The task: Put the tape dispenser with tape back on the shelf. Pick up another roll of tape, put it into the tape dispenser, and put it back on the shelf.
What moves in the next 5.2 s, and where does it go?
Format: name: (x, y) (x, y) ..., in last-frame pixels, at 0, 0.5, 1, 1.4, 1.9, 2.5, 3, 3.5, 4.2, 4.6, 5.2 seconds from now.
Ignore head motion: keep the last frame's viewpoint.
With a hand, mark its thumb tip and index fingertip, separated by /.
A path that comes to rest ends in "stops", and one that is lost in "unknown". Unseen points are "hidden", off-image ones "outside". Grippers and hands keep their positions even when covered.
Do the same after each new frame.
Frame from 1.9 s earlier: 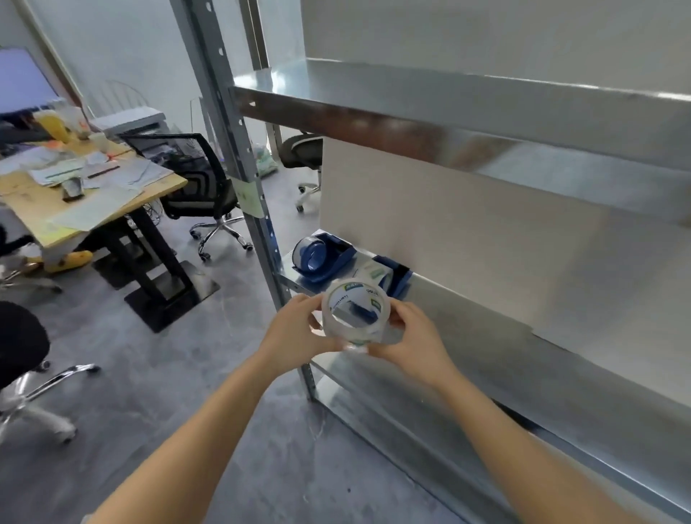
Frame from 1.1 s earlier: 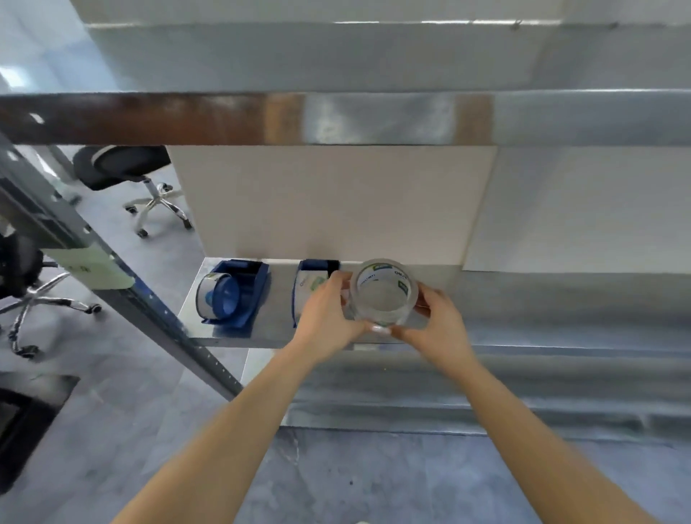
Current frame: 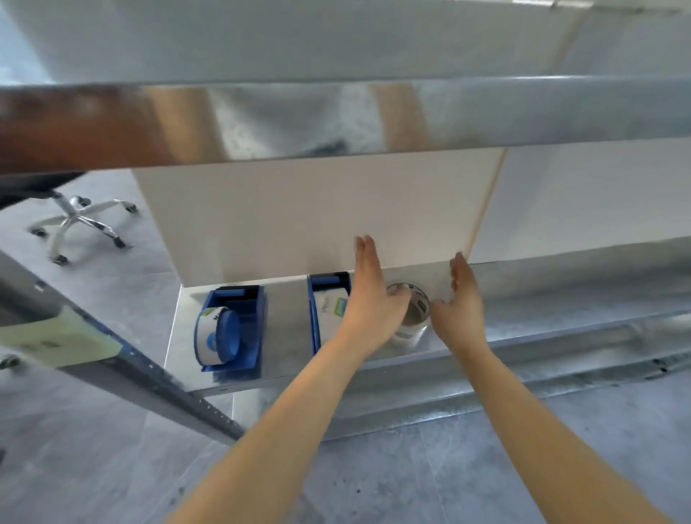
full roll of clear tape: (410, 314) (410, 314) (410, 314) (410, 314) (410, 314) (401, 321) (341, 258) (242, 322) (255, 341) (242, 344) (240, 346)
blue tape dispenser: (234, 330) (237, 331) (235, 332) (227, 312) (245, 312) (248, 325) (251, 329) (266, 323) (267, 344) (255, 344) (253, 350)
nearly empty tape core: (212, 336) (214, 324) (214, 335) (246, 304) (450, 265) (454, 302) stops
left hand: (397, 282)/(361, 233) (188, 315)/(199, 323) (194, 319)/(223, 314) (181, 308)/(219, 300) (197, 301)/(218, 293) (211, 306)/(224, 301) (207, 307)/(222, 302) (215, 299)/(249, 290) (241, 301)/(264, 319) (219, 304)/(251, 307) (242, 318)/(248, 323)
right hand: (435, 305)/(454, 257) (217, 311)/(228, 300) (199, 331)/(227, 306) (224, 308)/(258, 280) (428, 262)/(432, 263) (368, 298)/(393, 267) (338, 292)/(336, 225) (249, 359)/(231, 284) (250, 288)/(255, 291) (246, 338)/(233, 323) (241, 309)/(243, 314)

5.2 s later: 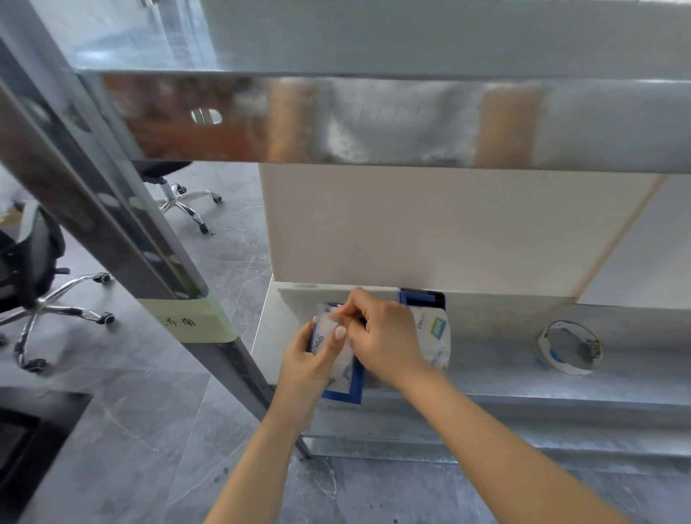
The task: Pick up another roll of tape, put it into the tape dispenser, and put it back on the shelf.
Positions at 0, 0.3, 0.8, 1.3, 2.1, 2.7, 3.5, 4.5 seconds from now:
full roll of clear tape: (336, 352) (344, 338) (349, 341) (350, 344) (348, 348) (333, 321) (321, 320) (364, 352)
blue tape dispenser: (339, 357) (341, 321) (349, 328) (336, 320) (347, 312) (355, 292) (330, 316) (356, 335)
left hand: (348, 325)/(345, 330) (356, 334)/(348, 312) (363, 331)/(359, 330) (363, 335)/(334, 313) (353, 350)/(339, 323) (327, 333)/(324, 312) (319, 298)/(317, 308) (386, 245)/(359, 227)
right hand: (340, 314)/(340, 320) (364, 254)/(368, 268) (357, 240)/(368, 251) (405, 273)/(403, 277) (406, 228)/(411, 239) (382, 262)/(372, 256) (351, 301)/(330, 319) (441, 263)/(424, 260)

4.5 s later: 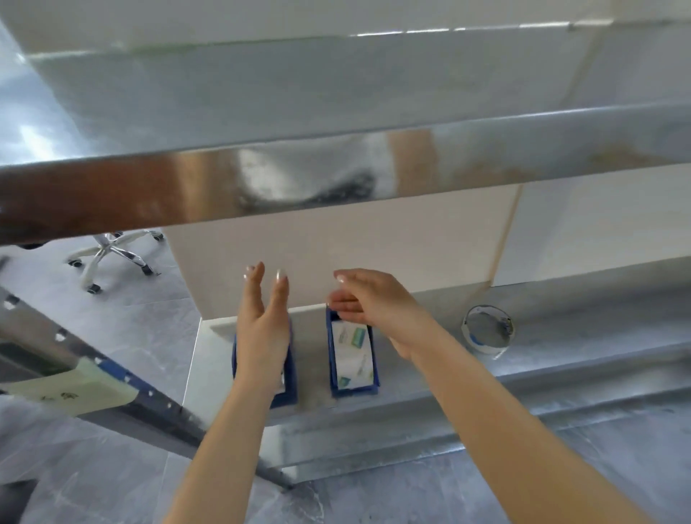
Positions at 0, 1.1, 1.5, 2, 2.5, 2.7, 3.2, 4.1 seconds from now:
nearly empty tape core: (487, 330) (612, 309) outside outside outside outside outside outside
left hand: (283, 272)/(262, 257) (567, 285)/(595, 292) outside outside outside outside outside outside
right hand: (340, 279)/(330, 277) (637, 308)/(636, 303) outside outside outside outside outside outside

